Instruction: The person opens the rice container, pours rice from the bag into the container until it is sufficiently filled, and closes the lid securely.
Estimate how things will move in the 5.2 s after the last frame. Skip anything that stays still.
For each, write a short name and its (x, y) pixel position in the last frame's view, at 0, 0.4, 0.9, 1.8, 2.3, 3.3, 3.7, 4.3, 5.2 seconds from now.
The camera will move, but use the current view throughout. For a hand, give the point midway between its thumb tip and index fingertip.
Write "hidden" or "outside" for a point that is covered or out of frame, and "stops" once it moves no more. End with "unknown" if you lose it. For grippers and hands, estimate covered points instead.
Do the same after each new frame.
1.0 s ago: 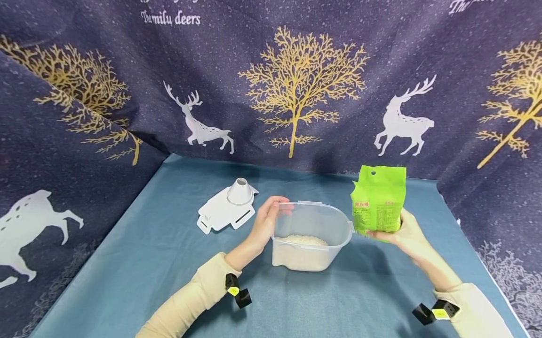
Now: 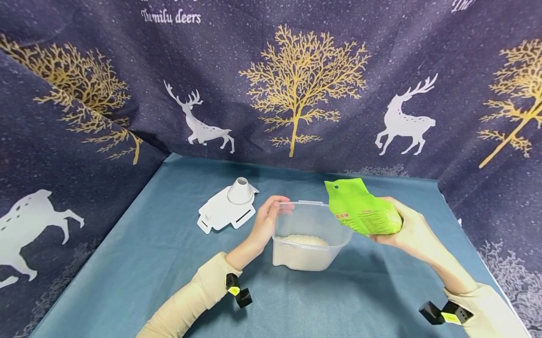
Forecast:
green rice bag: (362, 209) (357, 212) (350, 214) (345, 216) (343, 216) (338, 217) (337, 216) stops
right hand: (370, 221) (369, 220) (369, 218) (366, 217) (367, 217) (364, 217) (362, 217) stops

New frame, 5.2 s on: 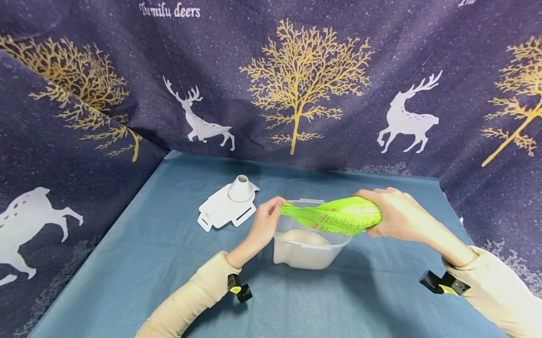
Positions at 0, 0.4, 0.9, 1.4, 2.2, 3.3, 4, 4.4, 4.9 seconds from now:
green rice bag: (335, 215) (334, 217) (335, 218) (339, 219) (345, 219) (342, 217) stops
right hand: (362, 218) (361, 218) (363, 219) (374, 218) (381, 220) (376, 216) (375, 215) (375, 212) (372, 209)

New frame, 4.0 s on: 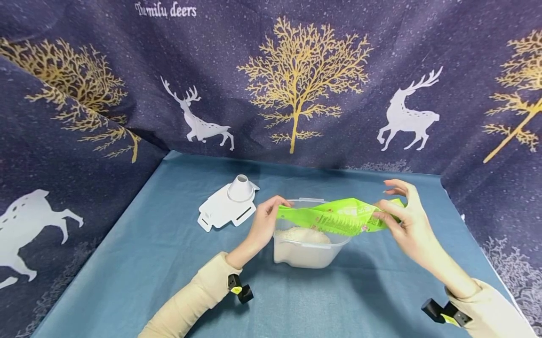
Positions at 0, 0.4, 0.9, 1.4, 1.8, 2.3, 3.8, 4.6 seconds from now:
right hand: (375, 214) (375, 211) (372, 208) (383, 216) (379, 207) (372, 210) (370, 226) (377, 222)

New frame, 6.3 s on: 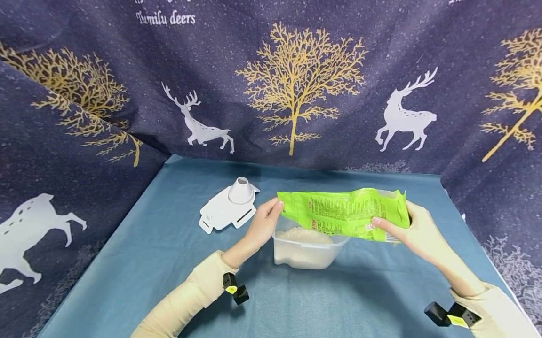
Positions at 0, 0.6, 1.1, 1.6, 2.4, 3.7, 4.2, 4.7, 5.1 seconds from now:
green rice bag: (345, 214) (346, 214) (346, 213) (348, 214) (345, 214) (347, 208) (348, 206) stops
right hand: (377, 215) (380, 212) (380, 210) (381, 213) (379, 208) (383, 201) (384, 198) (384, 195) (381, 190)

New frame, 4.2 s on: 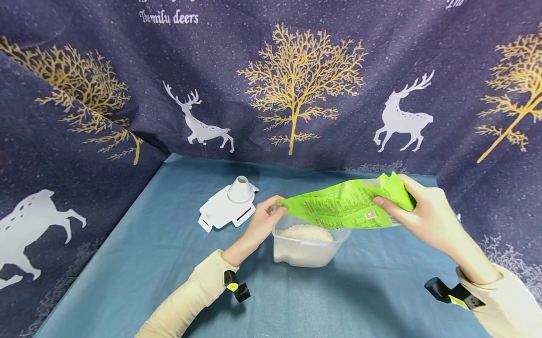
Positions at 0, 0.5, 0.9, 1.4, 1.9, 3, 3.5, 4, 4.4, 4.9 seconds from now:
green rice bag: (347, 205) (348, 202) (348, 201) (351, 199) (347, 189) (352, 211) (361, 203) (369, 195) (385, 192) (378, 199)
right hand: (383, 196) (383, 194) (380, 188) (385, 187) (377, 175) (387, 198) unknown

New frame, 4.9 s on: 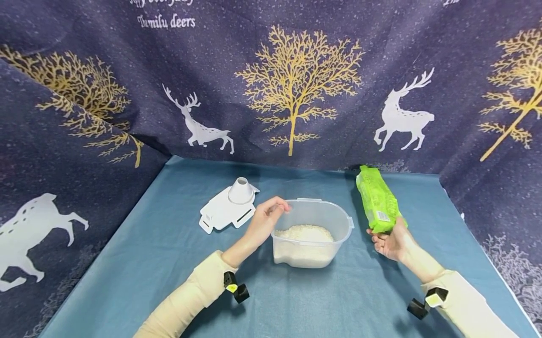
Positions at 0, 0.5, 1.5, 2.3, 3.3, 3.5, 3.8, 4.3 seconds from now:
green rice bag: (378, 199) (366, 207) stops
left hand: (286, 209) (287, 208) (269, 199) (245, 195) (230, 194) (228, 197) (227, 199) (225, 202)
right hand: (385, 220) (376, 226) (359, 224) (337, 209) stops

